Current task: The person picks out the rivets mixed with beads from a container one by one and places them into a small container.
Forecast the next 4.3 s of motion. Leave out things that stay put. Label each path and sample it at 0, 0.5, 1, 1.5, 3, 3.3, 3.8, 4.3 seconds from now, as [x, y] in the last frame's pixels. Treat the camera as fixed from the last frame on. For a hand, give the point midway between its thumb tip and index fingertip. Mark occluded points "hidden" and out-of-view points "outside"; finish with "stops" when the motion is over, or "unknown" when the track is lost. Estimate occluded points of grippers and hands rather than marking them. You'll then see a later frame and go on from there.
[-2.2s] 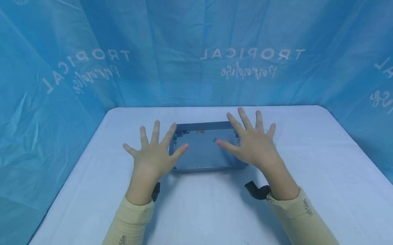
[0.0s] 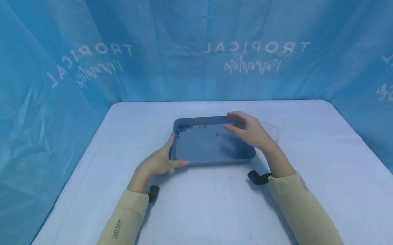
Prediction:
small metal rivet: [217, 134] [217, 134] [217, 134] [216, 134] [208, 128] hidden hidden hidden
right hand: [226, 120] [220, 126] [220, 133] [218, 133] [212, 127] stops

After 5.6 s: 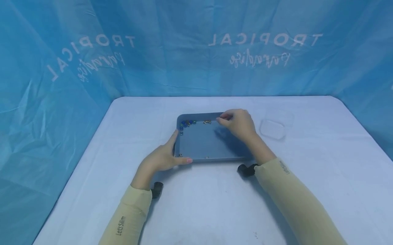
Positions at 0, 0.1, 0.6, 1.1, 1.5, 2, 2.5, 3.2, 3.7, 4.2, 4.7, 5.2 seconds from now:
small metal rivet: [217, 119] [219, 118] [232, 113] [253, 106] [271, 105] [278, 108] [278, 111] hidden hidden hidden hidden hidden
right hand: [220, 120] [221, 119] [234, 114] [256, 106] [274, 104] [282, 107] [283, 111] [281, 109] [249, 118] [243, 129] [247, 132] [247, 133]

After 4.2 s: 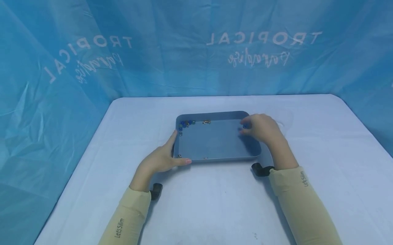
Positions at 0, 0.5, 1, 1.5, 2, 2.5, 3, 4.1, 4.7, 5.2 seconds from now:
small metal rivet: [245, 131] [245, 131] [244, 132] [244, 132] [242, 130] [239, 126] [241, 124] [250, 114] [285, 108] [284, 112]
right hand: [242, 129] [246, 132] [246, 133] [246, 134] [244, 130] [242, 128] [242, 126] [252, 116] [286, 108] [285, 112]

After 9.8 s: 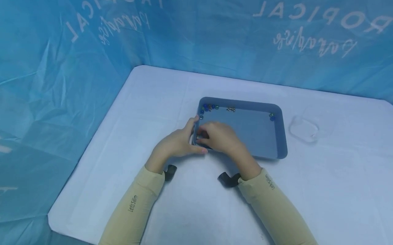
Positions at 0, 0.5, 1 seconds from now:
small metal rivet: [198, 138] [200, 133] [222, 117]
right hand: [198, 139] [200, 136] [223, 120]

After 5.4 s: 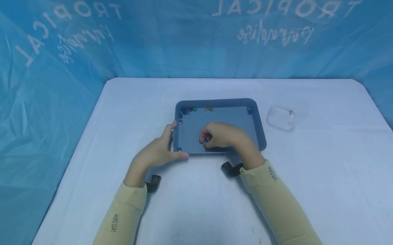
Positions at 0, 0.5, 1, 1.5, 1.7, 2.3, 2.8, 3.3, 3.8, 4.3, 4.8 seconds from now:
small metal rivet: [204, 143] [207, 129] [229, 111] [290, 92] [299, 92] [294, 101] [282, 113] stops
right hand: [205, 145] [208, 131] [231, 113] [289, 93] [298, 93] [296, 101] [287, 97] [236, 108] [198, 149] [196, 152] [206, 151]

